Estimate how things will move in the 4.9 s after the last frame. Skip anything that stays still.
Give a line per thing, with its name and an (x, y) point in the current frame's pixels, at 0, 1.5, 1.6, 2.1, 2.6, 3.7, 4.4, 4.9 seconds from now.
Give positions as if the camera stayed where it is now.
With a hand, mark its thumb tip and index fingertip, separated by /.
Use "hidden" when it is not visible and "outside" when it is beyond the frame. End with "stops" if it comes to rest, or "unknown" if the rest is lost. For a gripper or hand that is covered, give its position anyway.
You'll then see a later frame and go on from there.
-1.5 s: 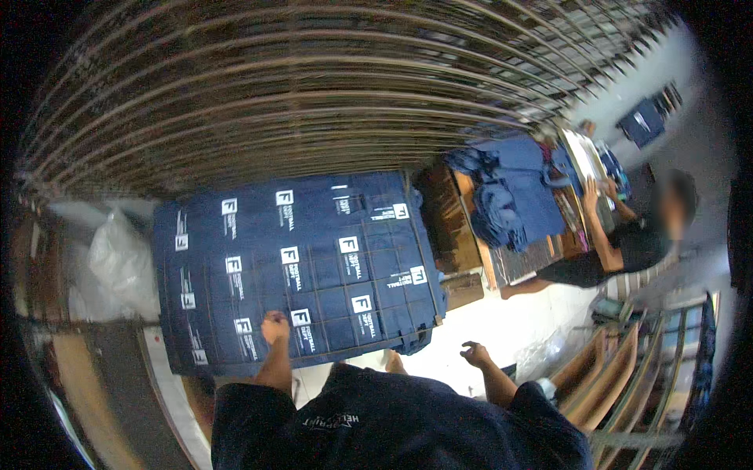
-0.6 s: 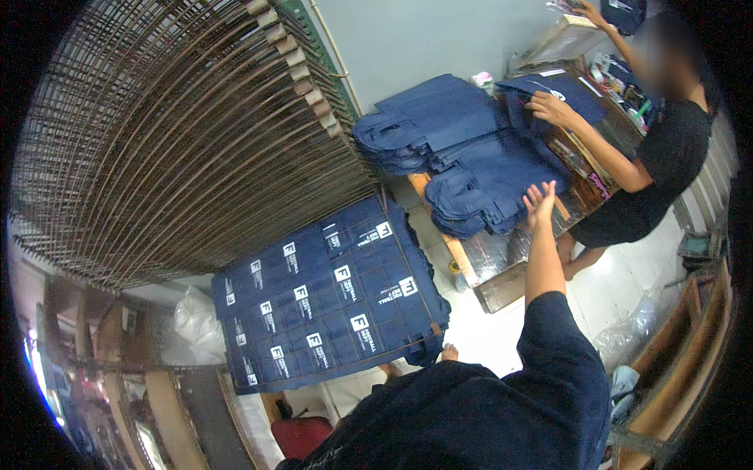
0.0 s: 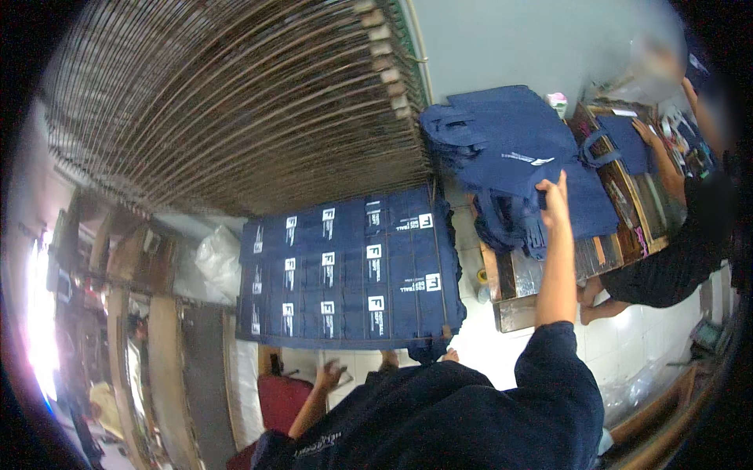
navy tote bag with white logo: (518, 162) (378, 302) (374, 300) (358, 308) (348, 245) (372, 216) stops
left hand: (341, 367)/(334, 361) (395, 281)/(389, 247) (384, 279)/(377, 246) (331, 335)/(330, 314) (336, 281)/(334, 265) (317, 382)/(305, 375) (321, 389)/(311, 379) (324, 378)/(315, 370)
right hand: (540, 187)/(553, 168) (486, 337)/(464, 372) (484, 336)/(454, 369) (443, 314)/(450, 306) (436, 257)/(436, 250) (427, 235)/(432, 226) (431, 231)/(454, 220) (454, 226)/(469, 218)

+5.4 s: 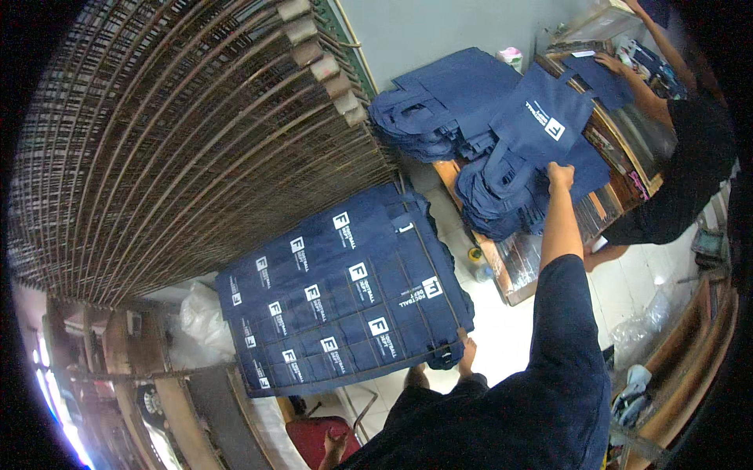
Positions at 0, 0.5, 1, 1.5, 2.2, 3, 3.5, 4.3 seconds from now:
navy tote bag with white logo: (544, 119) (544, 118) (546, 119) (555, 182) (384, 364) (253, 372) (238, 336) (246, 333)
left hand: (348, 431)/(335, 426) (367, 439)/(351, 435) (357, 448)/(342, 445) (493, 337)/(485, 310) (359, 386)/(341, 369) (246, 389)/(235, 379) (237, 362)/(227, 360) (249, 361)/(240, 358)
right hand: (553, 164)/(568, 167) (543, 152)/(553, 159) (534, 159)/(547, 162) (538, 213)/(531, 223) (474, 325)/(454, 338) (302, 352)/(298, 331) (280, 330)/(280, 320) (287, 329)/(288, 320)

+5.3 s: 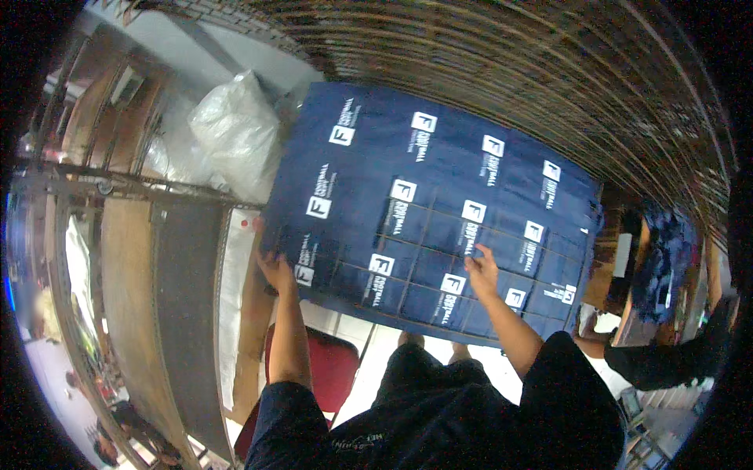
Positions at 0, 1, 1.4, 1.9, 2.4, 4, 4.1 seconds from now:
navy tote bag with white logo: hidden (682, 292) (678, 289) (677, 371) (614, 386) (302, 269) (303, 268)
left hand: (286, 256)/(262, 252) (434, 358)/(428, 347) (501, 366)/(498, 354) (581, 395)/(578, 370) (604, 385)/(597, 371) (278, 294)/(261, 284) (278, 293)/(260, 283)
right hand: (465, 259)/(475, 246) (658, 309)/(663, 307) (657, 310)/(663, 304) unknown

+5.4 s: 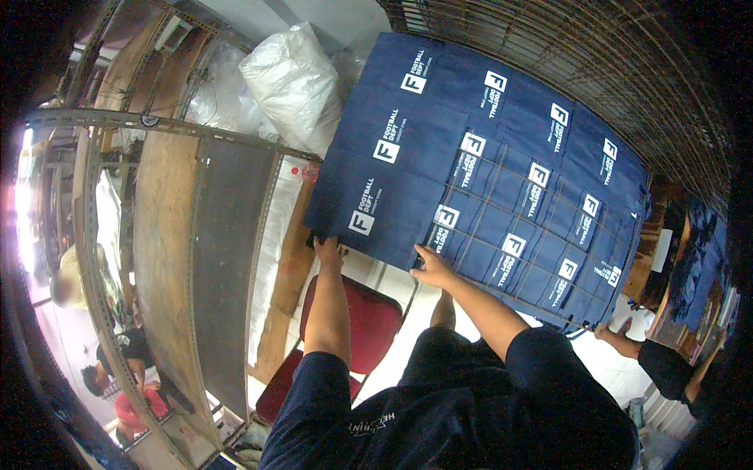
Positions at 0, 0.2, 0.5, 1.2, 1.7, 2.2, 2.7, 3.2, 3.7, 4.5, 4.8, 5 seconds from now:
navy tote bag with white logo: hidden hidden hidden hidden hidden hidden (709, 281) (693, 354) hidden (654, 337) (585, 302) (558, 278)
left hand: (335, 237)/(315, 234) (335, 238)/(315, 234) (334, 238)/(314, 234) (384, 318)/(375, 306) (433, 290)/(430, 273) (440, 294)/(442, 275) (411, 335)/(396, 310) (487, 292)/(492, 274) (631, 328)/(620, 326) (647, 299)/(652, 270) (511, 266)/(513, 252) (478, 252)/(474, 243)
right hand: (413, 272)/(418, 244) (413, 272)/(417, 243) (413, 271)/(418, 243) (548, 376)/(546, 365) (578, 318)/(584, 304) (683, 319)/(681, 313) (689, 285)/(684, 283) (698, 345)/(698, 354) unknown

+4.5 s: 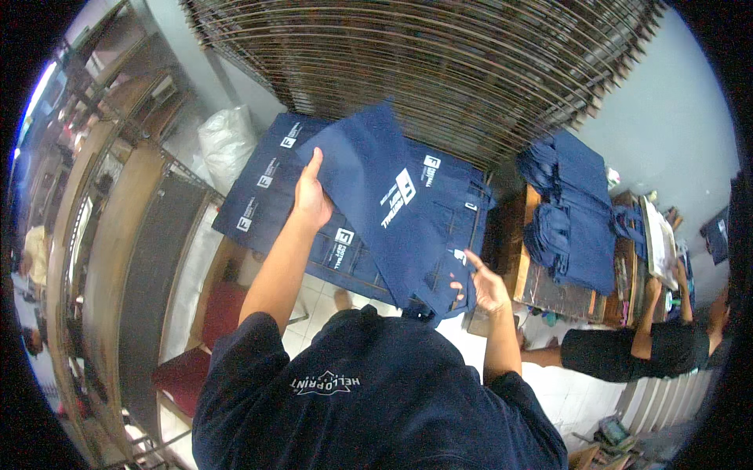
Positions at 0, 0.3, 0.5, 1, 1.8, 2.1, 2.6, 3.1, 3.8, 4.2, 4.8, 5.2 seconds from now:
navy tote bag with white logo: (382, 197) (351, 220) (339, 216) (307, 170) (311, 179) stops
navy tote bag with white logo: (649, 241) (649, 241) (649, 241) (649, 241) (649, 241) (649, 241) (649, 241) (649, 241) (580, 236) (591, 247) (558, 251) (426, 239)
left hand: (319, 152)/(342, 151) (302, 208)/(307, 205) (297, 219)/(297, 216) (279, 200)/(278, 198) (280, 210)/(272, 206) (280, 209)/(272, 204) (277, 210)/(262, 206) (305, 265)/(292, 248) (300, 300)/(289, 281) (412, 286)/(406, 280) (452, 214)/(477, 218) (379, 223)/(392, 224)
right hand: (484, 268)/(467, 253) (452, 265)/(450, 255) (447, 241)/(441, 239) (393, 190)/(389, 186) (386, 199)/(382, 192) (386, 197)/(383, 191) (383, 214)/(386, 204) (469, 279)/(479, 271) (566, 266)/(574, 258) (639, 238)/(646, 232) (626, 265)/(621, 234) (517, 286)/(497, 273)

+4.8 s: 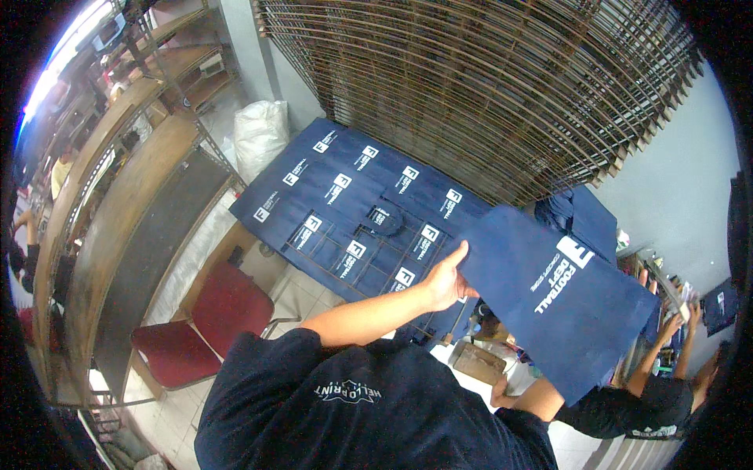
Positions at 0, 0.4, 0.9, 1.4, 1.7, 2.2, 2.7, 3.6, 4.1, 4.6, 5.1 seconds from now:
navy tote bag with white logo: (557, 294) (433, 259) (369, 238) (377, 200) (375, 208) stops
navy tote bag with white logo: (635, 303) (635, 303) (635, 303) (635, 303) (635, 303) (635, 303) (635, 303) (635, 303) (635, 303) (598, 273) (595, 305)
left hand: (465, 243)/(486, 251) (394, 239)/(405, 243) (338, 222)/(342, 215) (337, 217)/(334, 211) (334, 224)/(331, 216) (332, 226)/(328, 220) (330, 225)/(327, 219) (306, 282)/(304, 273) (312, 305)/(308, 296) (337, 313)/(331, 304) (492, 293)/(482, 307)
right hand: (619, 312)/(618, 283) (512, 322)/(495, 307) (453, 261)/(450, 261) (445, 250)/(449, 247) (439, 257)/(444, 258) (438, 262)/(443, 264) (437, 262)/(441, 262) (483, 331)/(490, 333) (556, 313)/(568, 319) (572, 307)/(576, 301) (611, 325)/(612, 319)

